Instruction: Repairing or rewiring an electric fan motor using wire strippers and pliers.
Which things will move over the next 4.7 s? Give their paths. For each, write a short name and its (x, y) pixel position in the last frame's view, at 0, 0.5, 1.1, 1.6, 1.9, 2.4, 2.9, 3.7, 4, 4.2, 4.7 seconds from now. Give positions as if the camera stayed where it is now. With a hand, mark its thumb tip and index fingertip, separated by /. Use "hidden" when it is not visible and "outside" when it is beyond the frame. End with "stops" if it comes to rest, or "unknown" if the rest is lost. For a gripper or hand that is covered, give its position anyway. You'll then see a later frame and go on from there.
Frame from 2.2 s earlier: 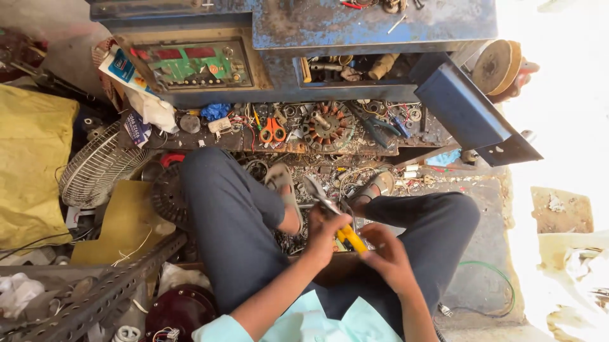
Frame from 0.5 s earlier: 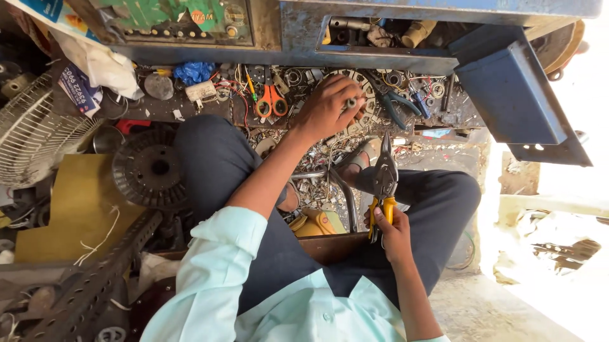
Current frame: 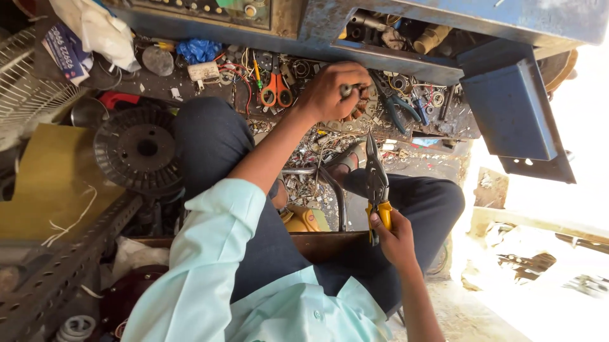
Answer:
yellow-handled metal snips: (379, 190) (376, 182) (375, 172) (380, 169) (377, 165) (385, 164) (388, 165) (380, 157) (387, 166) (394, 156) (378, 160)
round fan motor stator with shaft: (343, 93) (345, 97) (345, 100) (342, 106) (342, 99) (343, 92) (343, 92) (352, 90) (353, 101) (348, 96) (353, 95)
left hand: (359, 91)/(365, 91) (358, 99)/(367, 91) (357, 104)/(367, 97) (354, 108)/(363, 99) (352, 108)/(362, 98) (350, 100)/(360, 93) (352, 102)/(362, 95) (369, 114)/(364, 100) (360, 103)/(368, 92) (359, 103)/(364, 92) (362, 117)/(363, 99)
right hand: (373, 216)/(374, 219) (378, 207)/(377, 209) (386, 185)/(387, 186) (384, 179)/(392, 182) (383, 175)/(392, 180) (385, 177)/(394, 168) (386, 187)/(377, 175) (375, 169)/(387, 173) (381, 171)/(391, 174) (388, 171)/(395, 175) (374, 166)/(385, 168)

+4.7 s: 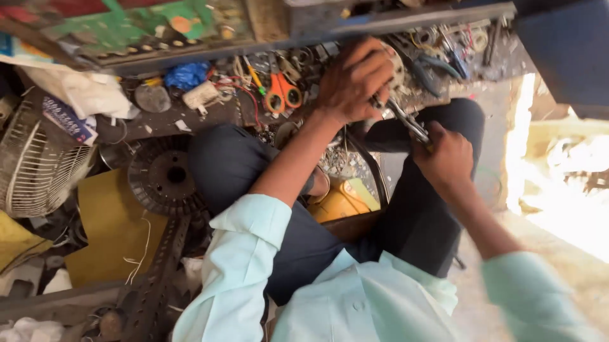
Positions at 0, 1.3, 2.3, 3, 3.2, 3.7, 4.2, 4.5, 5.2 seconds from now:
yellow-handled metal snips: (416, 130) (388, 119) (416, 151) (422, 128) (423, 135) (429, 144) (428, 131) (429, 130) (442, 127)
round fan motor stator with shaft: (372, 73) (363, 73) (378, 81) (370, 80) (373, 82) (372, 80) (377, 79) (377, 84) (373, 86)
left hand: (388, 93)/(385, 68) (366, 71)/(372, 55) (393, 84)/(401, 67) (394, 78)/(399, 72) (391, 77)/(392, 77) (389, 76)/(391, 77) (392, 79)/(397, 73) (393, 84)/(394, 80) (387, 79)/(393, 73)
right hand: (412, 138)/(425, 138) (392, 140)/(405, 130) (410, 165)/(431, 169) (422, 144)/(439, 140) (421, 157)/(428, 144) (435, 161)/(440, 162) (430, 145)/(447, 146) (431, 143)/(448, 140) (435, 152)/(446, 146)

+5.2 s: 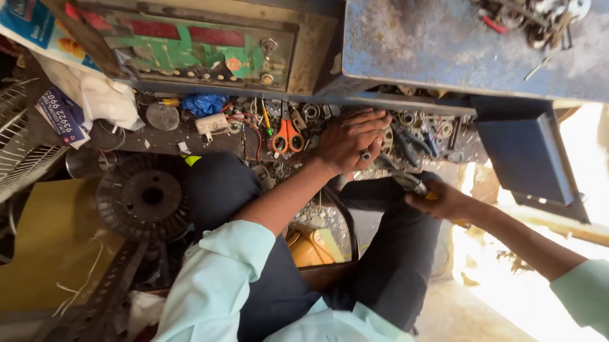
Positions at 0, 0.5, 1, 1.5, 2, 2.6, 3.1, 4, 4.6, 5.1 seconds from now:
yellow-handled metal snips: (412, 183) (394, 187) (404, 194) (407, 182) (408, 189) (404, 192) (408, 189) (420, 191) (413, 185) (415, 188)
right hand: (405, 205)/(413, 201) (390, 190)/(400, 192) (395, 211)/(415, 207) (406, 194)/(422, 196) (412, 215)/(420, 194) (402, 207)/(413, 196) (404, 209)/(402, 191) (424, 210)/(435, 210) (414, 204)/(416, 190) (406, 201)/(419, 200)

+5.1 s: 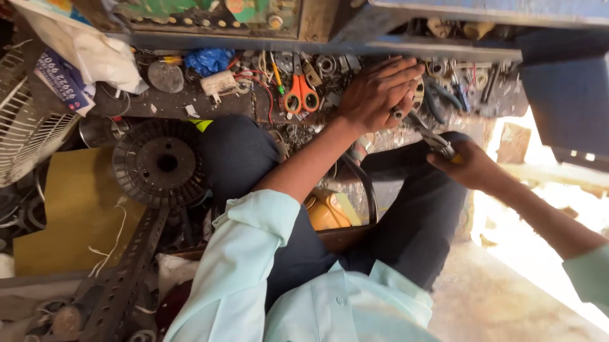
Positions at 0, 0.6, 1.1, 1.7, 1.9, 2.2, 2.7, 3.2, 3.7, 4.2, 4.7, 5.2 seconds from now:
yellow-handled metal snips: (439, 144) (409, 156) (424, 142) (369, 142) (367, 145) (410, 161) (418, 163) (416, 155) (417, 147) (411, 156) (420, 151) (421, 147)
round fan motor stator with shaft: (394, 92) (396, 94) (381, 78) (385, 80) (386, 83) (383, 87) (408, 77) (398, 85) (402, 82) (397, 82) (400, 88) (402, 88)
left hand: (407, 93)/(414, 77) (410, 97)/(419, 82) (409, 73)/(410, 78) (403, 78)/(406, 56) (407, 83)/(404, 80) (410, 85)/(409, 70) (403, 117)/(429, 54) (410, 95)/(435, 72) (412, 94)/(430, 84) (409, 97)/(426, 81) (412, 96)/(428, 81) (414, 159)/(414, 160)
right hand: (428, 159)/(442, 158) (401, 161)/(413, 160) (418, 156)/(425, 160) (370, 152)/(389, 142) (364, 163)/(380, 152) (394, 171)/(388, 170) (408, 176)/(405, 178) (409, 169)/(423, 175) (410, 165)/(413, 168) (415, 171)/(417, 160) (426, 160)/(433, 157) (427, 162)/(435, 149)

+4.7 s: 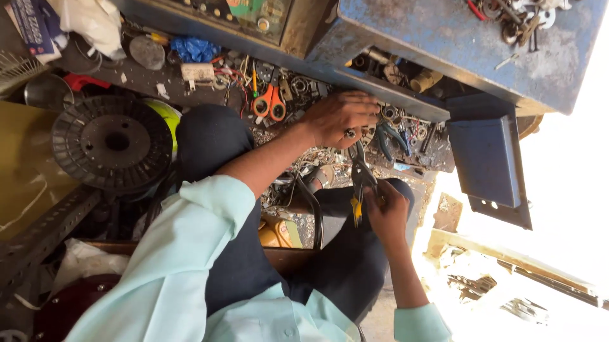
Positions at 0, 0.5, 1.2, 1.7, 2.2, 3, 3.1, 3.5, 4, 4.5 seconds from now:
yellow-handled metal snips: (364, 181) (366, 180) (369, 189) (370, 193) (376, 184) (388, 182) (392, 182) (391, 179) (378, 179) (373, 177)
left hand: (361, 128)/(375, 118) (359, 192)/(359, 194) (367, 140)/(373, 103) (373, 136)/(379, 129) (372, 129)/(373, 125) (376, 140)/(369, 132) (374, 140)/(369, 134) (375, 132)/(371, 127) (378, 142)/(379, 128) (375, 126)/(380, 118)
right hand: (367, 189)/(374, 188) (368, 192)/(377, 182) (369, 218)/(363, 200) (370, 214)/(375, 205) (385, 203)/(390, 202) (385, 196)/(395, 178) (386, 198)/(394, 180) (389, 199)/(386, 191) (369, 187)/(377, 188) (369, 185)/(383, 183)

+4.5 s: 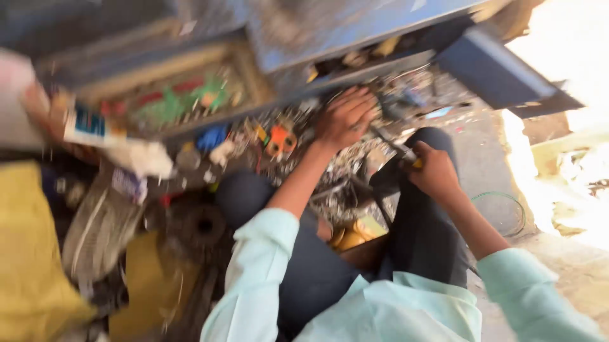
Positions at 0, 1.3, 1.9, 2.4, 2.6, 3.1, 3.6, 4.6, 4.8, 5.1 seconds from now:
yellow-handled metal snips: (404, 153) (405, 155) (405, 156) (407, 156) (410, 153) (404, 155) (396, 160) (396, 157) (392, 155) (392, 162)
left hand: (373, 111)/(375, 101) (361, 108)/(364, 103) (365, 110)/(366, 105) (368, 117)/(367, 113) (370, 115)/(368, 112) (375, 119)/(370, 111) (375, 116)/(373, 109) (379, 118)/(375, 111) (379, 116)/(376, 113) (377, 112)/(375, 106)
right hand: (404, 161)/(417, 153) (400, 167)/(415, 160) (415, 176)/(431, 172) (416, 174)/(416, 159) (418, 174)/(410, 156) (393, 165)/(410, 169) (395, 171)/(406, 169) (394, 168)/(400, 160) (391, 165)/(398, 158) (390, 172)/(407, 164)

